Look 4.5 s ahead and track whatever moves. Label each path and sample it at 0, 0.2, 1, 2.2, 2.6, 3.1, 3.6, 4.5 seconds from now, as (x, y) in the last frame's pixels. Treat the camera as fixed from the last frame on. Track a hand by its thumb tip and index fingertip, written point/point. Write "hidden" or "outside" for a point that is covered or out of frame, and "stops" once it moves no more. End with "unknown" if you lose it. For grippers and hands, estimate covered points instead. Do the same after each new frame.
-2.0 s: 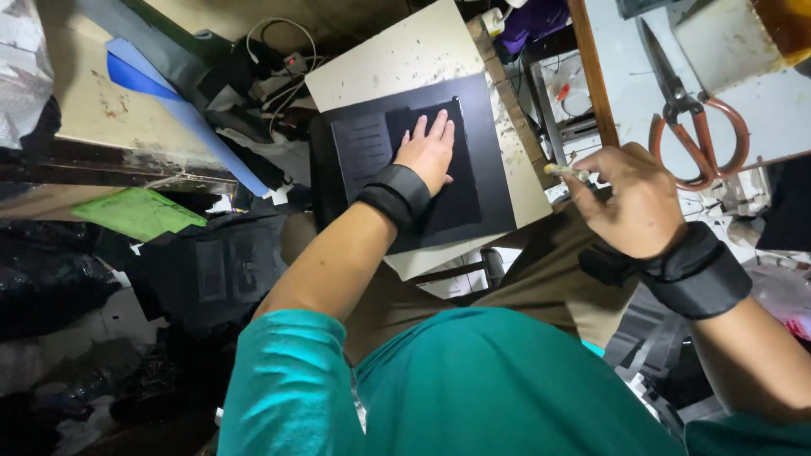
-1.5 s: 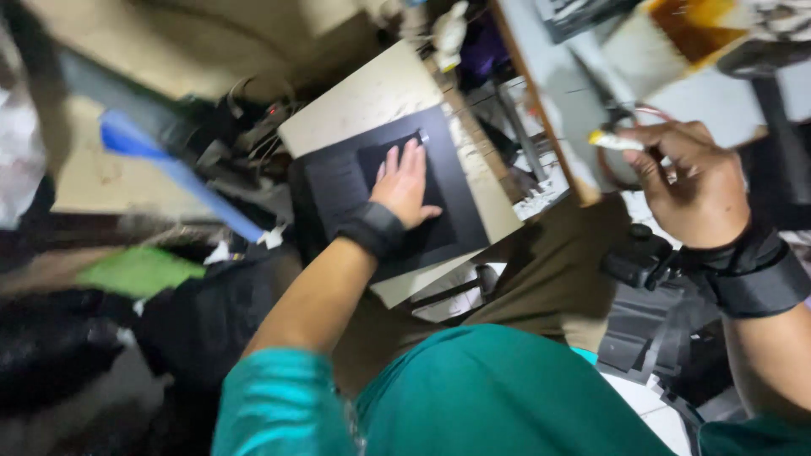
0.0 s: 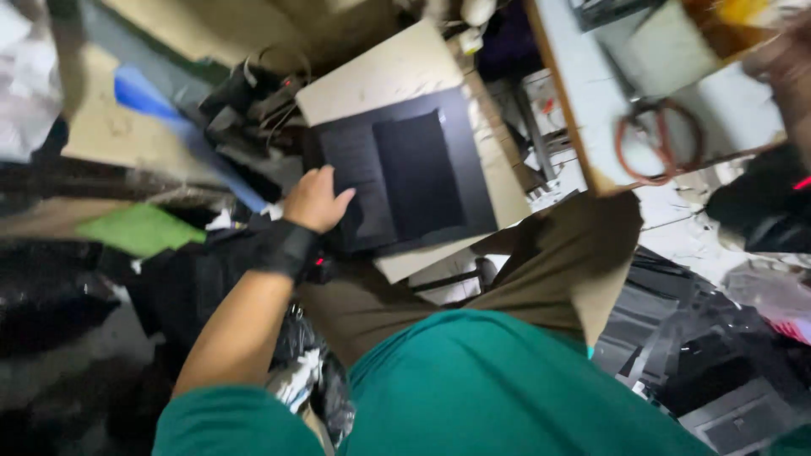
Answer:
black leather wallet panel with card slots: (403, 171) (398, 173) (401, 186) (415, 147) (420, 146) (415, 132) (420, 128) (375, 149)
clear plastic window with black frame: hidden hidden hidden hidden hidden hidden outside (434, 56)
left hand: (351, 195)/(331, 175) (348, 194)/(328, 181) (348, 188)/(336, 180) (437, 172)/(431, 165) (372, 140)/(372, 137) (379, 152)/(367, 155) (361, 165)/(355, 168) (339, 109)/(322, 64)
right hand: (708, 80)/(727, 87) (507, 178)/(501, 170) (484, 167)/(491, 154) (515, 219)/(515, 212) (543, 183)/(547, 166) outside outside (498, 21)/(479, 26)

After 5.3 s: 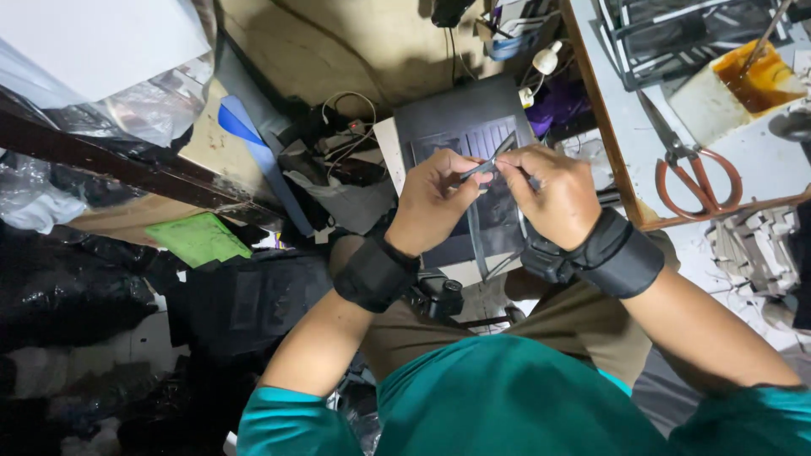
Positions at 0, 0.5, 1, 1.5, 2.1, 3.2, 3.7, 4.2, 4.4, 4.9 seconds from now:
clear plastic window with black frame: (488, 196) (488, 208) (473, 201) (469, 178) (468, 161) (464, 166) (467, 164) (470, 173) (418, 150) (468, 148)
short white tape backing strip: (503, 146) (496, 155) (525, 188) hidden hidden hidden hidden hidden hidden hidden
long white tape backing strip: hidden hidden (496, 205) (500, 174) (509, 176) (504, 173) (507, 172) (539, 187) (510, 269) hidden
short white tape backing strip: hidden hidden hidden (484, 245) (483, 239) (482, 241) (486, 238) (453, 233) (446, 208) (505, 214)
left hand: (475, 177)/(476, 164) (477, 186)/(479, 177) (446, 169)/(445, 162) (436, 136)/(434, 131) (461, 156)/(466, 140) (494, 209)/(504, 197) (498, 208)/(506, 194) (456, 205)/(466, 188) (441, 176)/(445, 163) (500, 209)/(501, 168)
right hand: (499, 162)/(496, 164) (498, 172)/(500, 178) (530, 198)/(529, 197) (532, 260)/(544, 265) (512, 232)/(509, 218) (518, 211)/(514, 209) (515, 210)/(514, 208) (556, 219)/(561, 216) (551, 281)/(555, 281) (519, 208)/(518, 217)

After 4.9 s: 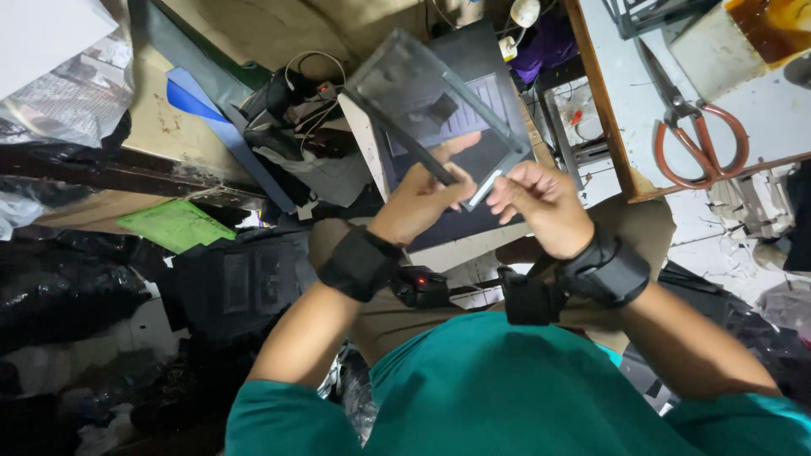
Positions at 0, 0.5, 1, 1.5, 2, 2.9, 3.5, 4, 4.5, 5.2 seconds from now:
clear plastic window with black frame: (436, 120) (431, 135) (431, 143) (430, 146) (427, 147) (429, 150) (430, 146) (479, 192) (509, 189) (471, 216)
short white tape backing strip: (483, 190) (491, 169) (487, 172) (486, 173) (485, 172) (486, 172) hidden hidden hidden hidden
left hand: (476, 186)/(474, 139) (475, 193)/(476, 143) (475, 194)/(474, 148) (473, 195)/(471, 149) (473, 195)/(471, 153) (473, 193)/(469, 154) (457, 185)/(449, 145) (491, 200)/(487, 172) (426, 186)/(397, 156) (411, 224)/(404, 234)
right hand: (498, 182)/(498, 192) (485, 186)/(485, 186) (485, 191)/(483, 193) (488, 195)/(488, 198) (487, 197)/(487, 195) (489, 193)/(490, 196) (530, 246)/(536, 247) (517, 186)/(507, 177) (531, 207)/(523, 199) (532, 208)/(536, 198)

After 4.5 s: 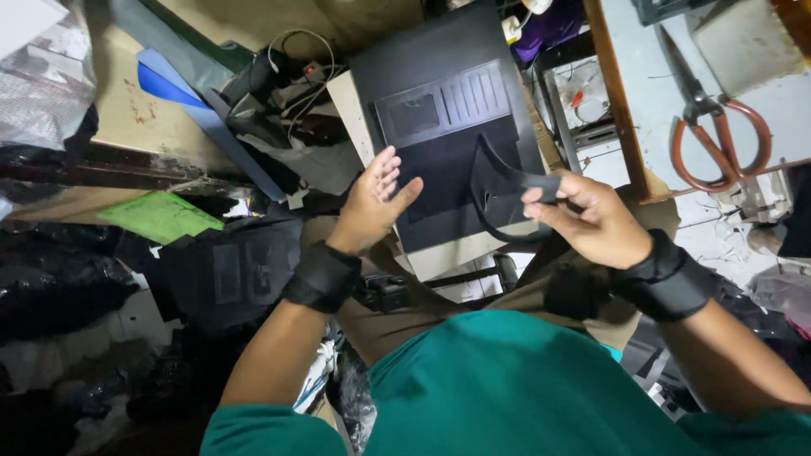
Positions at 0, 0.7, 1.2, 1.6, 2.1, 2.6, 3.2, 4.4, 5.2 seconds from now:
clear plastic window with black frame: (509, 190) (469, 213) (479, 202) (477, 202) (476, 204) (469, 206) (472, 208) (480, 214) (479, 212)
left hand: (421, 184)/(390, 151) (406, 222)/(399, 233) (414, 203)/(407, 222) (412, 203)/(405, 222) (413, 204)/(407, 224) (410, 209)/(409, 225) (411, 210)/(409, 225) (419, 211)/(409, 231) (418, 211)/(406, 230)
right hand: (533, 209)/(524, 200) (533, 205)/(537, 194) (544, 184)/(546, 173) (545, 183)/(545, 173) (544, 187)/(546, 175) (535, 189)/(532, 177) (536, 189)/(527, 175) (551, 197)/(539, 179) (553, 198)/(538, 177)

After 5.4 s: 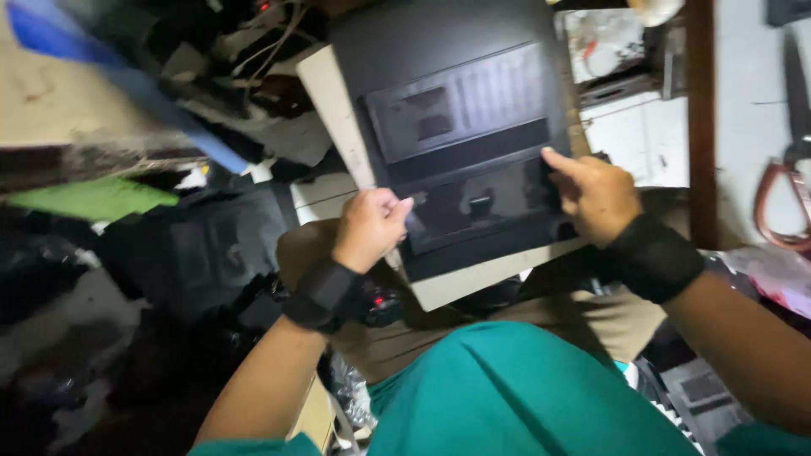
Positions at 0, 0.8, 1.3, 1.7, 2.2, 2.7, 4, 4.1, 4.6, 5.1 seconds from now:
left hand: (409, 202)/(401, 215) (415, 205)/(391, 206) (424, 240)/(401, 193) (424, 240)/(398, 185) (417, 234)/(396, 181) (404, 216)/(395, 182) (435, 237)/(419, 191) (448, 234)/(451, 188) (495, 209)/(506, 163) (488, 162)/(493, 149)
right hand: (565, 192)/(545, 155) (562, 177)/(546, 157) (545, 215)/(544, 159) (543, 205)/(540, 147) (542, 236)/(535, 196) (553, 229)/(543, 198) (534, 213)/(534, 180) (525, 214)/(523, 181) (677, 209)/(691, 187) (801, 220)/(806, 215)

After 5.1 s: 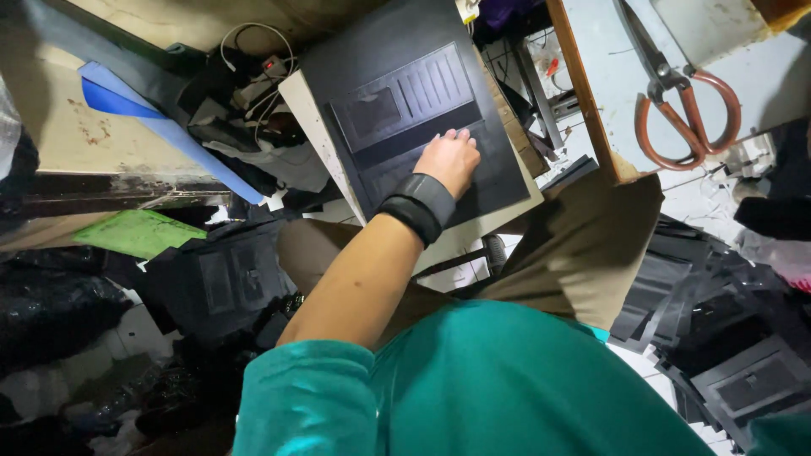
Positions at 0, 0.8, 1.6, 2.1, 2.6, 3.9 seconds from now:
metal hammer with dark handle: hidden (497, 115) (511, 147) (504, 165) (472, 181) (395, 212)
left hand: (470, 159)/(472, 146) (480, 152)/(475, 146) (472, 145)/(477, 147) (453, 157)/(462, 124) (413, 202)/(417, 154) (379, 199)/(366, 129)
right hand: (717, 137)/(722, 132) (505, 136)/(503, 111) (530, 173)/(519, 142) (527, 188)/(515, 162) (494, 201)/(480, 176) (422, 222)/(400, 200)

